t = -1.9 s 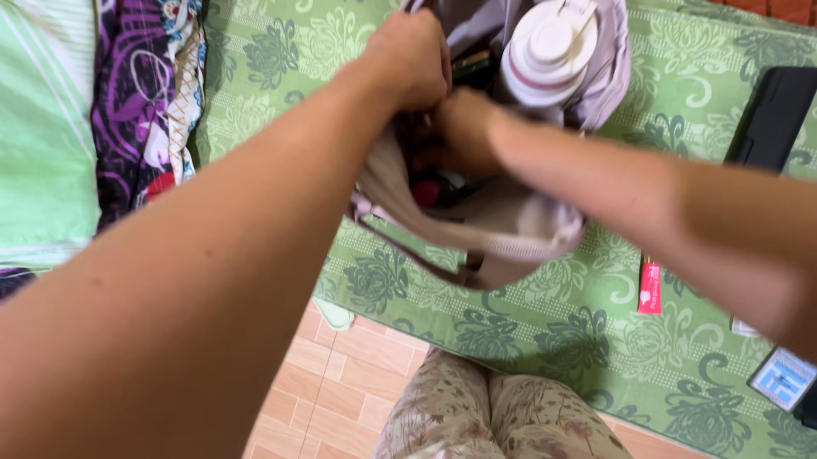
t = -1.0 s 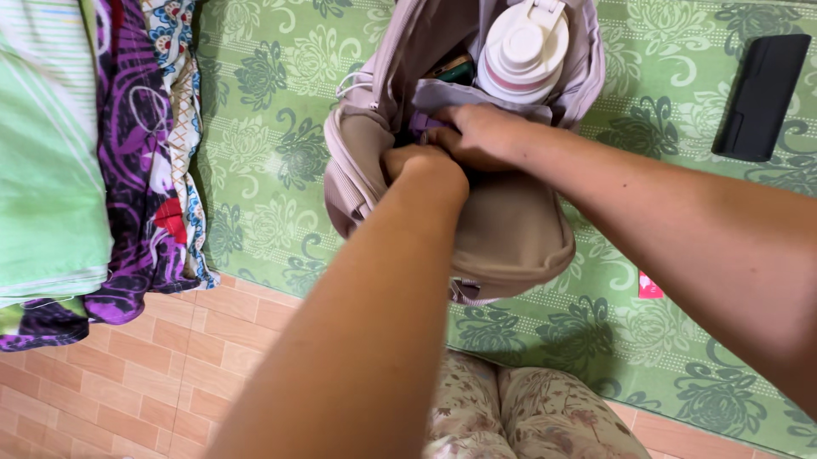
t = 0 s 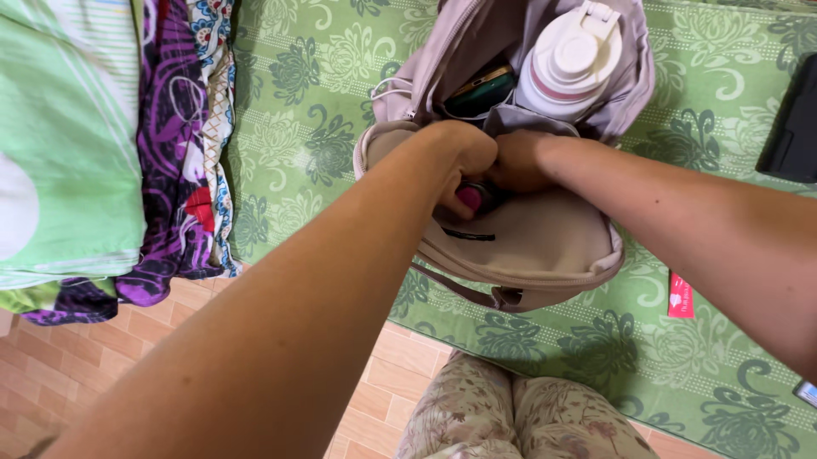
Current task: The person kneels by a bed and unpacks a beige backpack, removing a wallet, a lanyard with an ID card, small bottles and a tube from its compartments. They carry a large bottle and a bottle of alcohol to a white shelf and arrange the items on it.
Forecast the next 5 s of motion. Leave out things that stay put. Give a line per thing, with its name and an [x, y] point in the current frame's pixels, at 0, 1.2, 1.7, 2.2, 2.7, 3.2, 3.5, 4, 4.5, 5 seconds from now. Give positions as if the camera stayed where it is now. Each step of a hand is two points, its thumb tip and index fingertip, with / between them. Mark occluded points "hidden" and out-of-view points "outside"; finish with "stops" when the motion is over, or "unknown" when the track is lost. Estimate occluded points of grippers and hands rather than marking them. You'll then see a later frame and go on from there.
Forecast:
beige backpack: [500, 147] [481, 129] [481, 129] [481, 129] [481, 129] [497, 133] [498, 137] [506, 139] [450, 110] [450, 110]
clear bottle with pink cap: [475, 198] hidden [450, 186] stops
blue comb: hidden hidden hidden outside outside outside [487, 12] [485, 46] [456, 39] [456, 39]
left hand: [496, 171]/[494, 183] [661, 122]/[646, 115] [681, 85]/[720, 21] [665, 17]/outside [593, 34]/[603, 18] [429, 68]/[449, 49] [419, 33]/[420, 11] [421, 21]/outside [697, 12]/outside [766, 133]/[802, 48]
right hand: [493, 184]/[493, 179] [643, 105]/[635, 105] [613, 107]/[614, 110] outside outside outside outside [506, 34]/[511, 14] [756, 40]/[749, 39] outside

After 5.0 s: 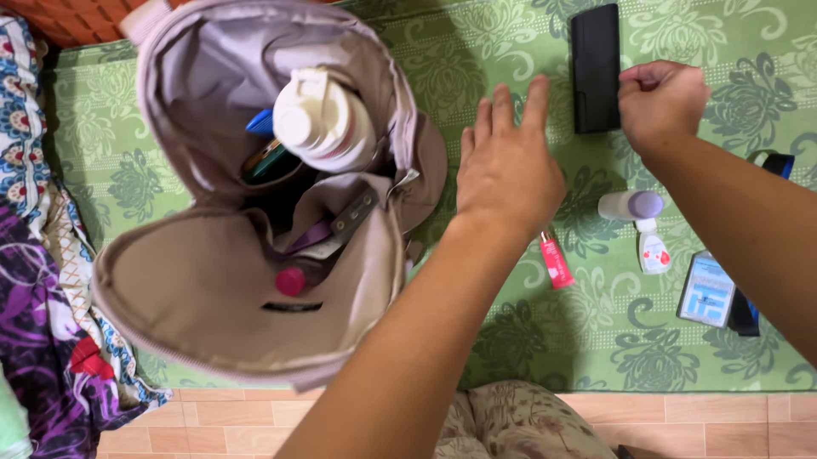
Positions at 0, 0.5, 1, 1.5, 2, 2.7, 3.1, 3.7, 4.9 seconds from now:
beige backpack: [281, 204] [281, 204] [281, 204] [281, 204] [281, 204] [281, 204] [281, 204] [281, 204] [322, 229]
black glasses case: [596, 69] [591, 71] [523, 140] [482, 274] [490, 305] [449, 360] [414, 359] [269, 267] [306, 279]
left hand: [538, 161]/[532, 81] [526, 141]/[498, 100] [453, 95]/[463, 90] [432, 165]/[448, 139] [416, 184]/[434, 168] [417, 191]/[438, 149] [466, 201]/[454, 164] [263, 175]/[283, 166] [374, 252]/[379, 237]
right hand: [626, 84]/[625, 83] [570, 130]/[585, 115] [537, 167]/[531, 90] [527, 222]/[530, 134] [549, 125]/[548, 161] [502, 260]/[524, 154] [486, 296]/[504, 172] [431, 150]/[446, 114] [383, 237]/[338, 210]

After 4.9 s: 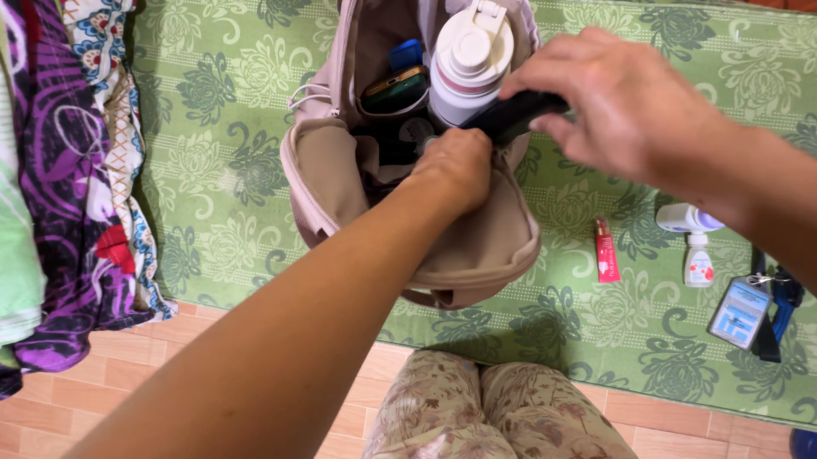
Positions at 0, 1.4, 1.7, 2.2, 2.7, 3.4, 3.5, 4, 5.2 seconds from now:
beige backpack: [415, 147] [428, 143] [424, 139] [416, 130] [423, 112] [423, 112] [423, 112] [432, 140] [409, 121]
black glasses case: [511, 115] [483, 140] [485, 135] [488, 130] [518, 118] stops
white bottle with lavender cap: [688, 217] [688, 217] [688, 217] [688, 217] [688, 217] [708, 145] [692, 102] [441, 108] hidden
left hand: [474, 172]/[476, 163] [492, 199]/[494, 188] [481, 182]/[475, 174] [471, 186]/[464, 156] [692, 202]/[686, 135] [783, 176]/[731, 139] [748, 144]/[705, 135] [404, 167]/[394, 154] [520, 145]/[519, 93]
right hand: [539, 129]/[508, 89] [496, 159]/[494, 129] [505, 161]/[494, 116] [524, 168]/[498, 141] [695, 202]/[706, 182] [719, 157]/[740, 130] [714, 120]/[730, 90] [456, 129]/[446, 86] [544, 116]/[528, 92]

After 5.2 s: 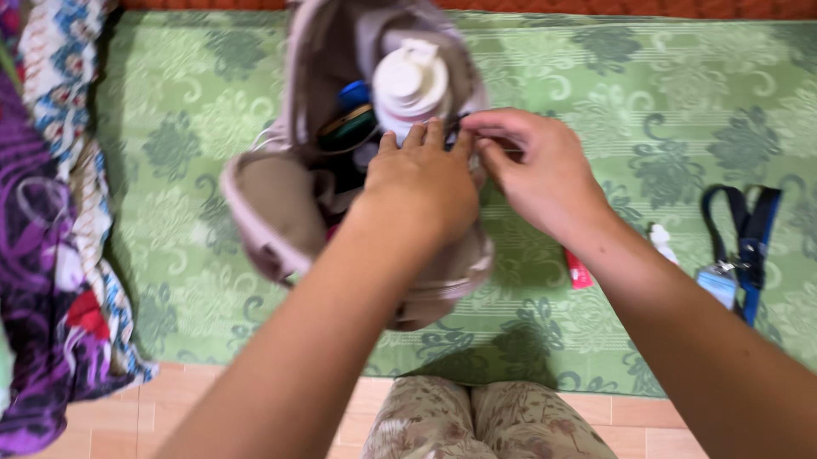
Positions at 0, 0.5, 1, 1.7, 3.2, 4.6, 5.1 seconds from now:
beige backpack: [364, 159] [364, 159] [364, 159] [364, 159] [367, 180] [396, 190] [407, 192]
small white bottle with red label: [663, 244] [663, 247] [663, 249] [657, 139] [414, 185] hidden hidden
left hand: [467, 176]/[461, 127] [625, 172]/[610, 137] [595, 186]/[580, 161] [622, 153]/[605, 112] [305, 153]/[307, 133] [357, 160]/[369, 155] [357, 170]/[371, 159]
right hand: [483, 148]/[467, 127] [669, 223]/[668, 216] [652, 254]/[670, 230] [671, 141]/[672, 106] [435, 178]/[431, 165] [392, 191]/[397, 196] [400, 209]/[397, 207]

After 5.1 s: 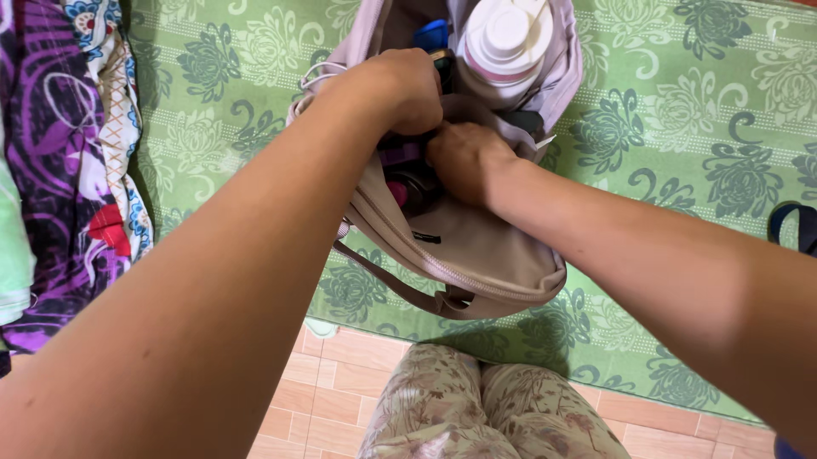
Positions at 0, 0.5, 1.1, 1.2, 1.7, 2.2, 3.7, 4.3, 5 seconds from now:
beige backpack: [447, 153] [379, 115] [379, 115] [379, 115] [379, 115] [399, 116] [465, 143] [462, 153] [424, 130]
pink tube: [618, 258] [618, 258] [618, 258] [615, 244] [685, 129] [543, 81] [400, 137] hidden hidden
left hand: [412, 112]/[425, 104] [607, 189]/[610, 160] [571, 289]/[581, 257] [565, 293]/[576, 263] [659, 217]/[672, 193] [423, 51]/[433, 65] [376, 113]/[413, 98] [365, 174]/[368, 149] [505, 77]/[502, 63]
right hand: [442, 168]/[438, 167] [608, 204]/[603, 193] [577, 276]/[626, 257] [586, 265]/[620, 257] [654, 183]/[647, 169] [559, 116]/[550, 95] [423, 141]/[403, 136] [417, 143]/[407, 139] [607, 116]/[592, 101]

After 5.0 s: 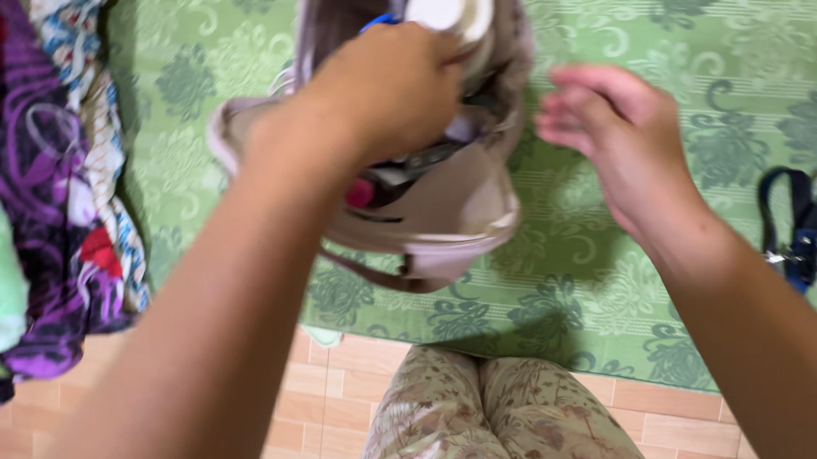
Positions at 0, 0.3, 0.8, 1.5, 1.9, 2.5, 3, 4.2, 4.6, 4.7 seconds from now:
beige backpack: [396, 134] [360, 112] [360, 112] [360, 112] [360, 112] [360, 112] [360, 112] [360, 112] [371, 147] [366, 152]
lanyard with ID card: [789, 242] [789, 242] [802, 245] [807, 222] outside hidden outside [506, 77] [406, 63] [384, 61]
left hand: [447, 76]/[449, 60] [692, 113]/[723, 31] [695, 204]/[748, 139] [655, 217]/[690, 166] [744, 101]/[783, 39] outside [684, 107]/[694, 116] [364, 165]/[357, 167] [366, 170]/[365, 66] [381, 185]/[391, 164]
right hand: [572, 103]/[556, 88] [743, 222]/[765, 208] [723, 266]/outside [741, 228]/[739, 231] [764, 135]/[730, 131] outside [672, 89]/[622, 101] [507, 70]/[474, 12] [432, 46]/[421, 30] [406, 45]/[405, 31]

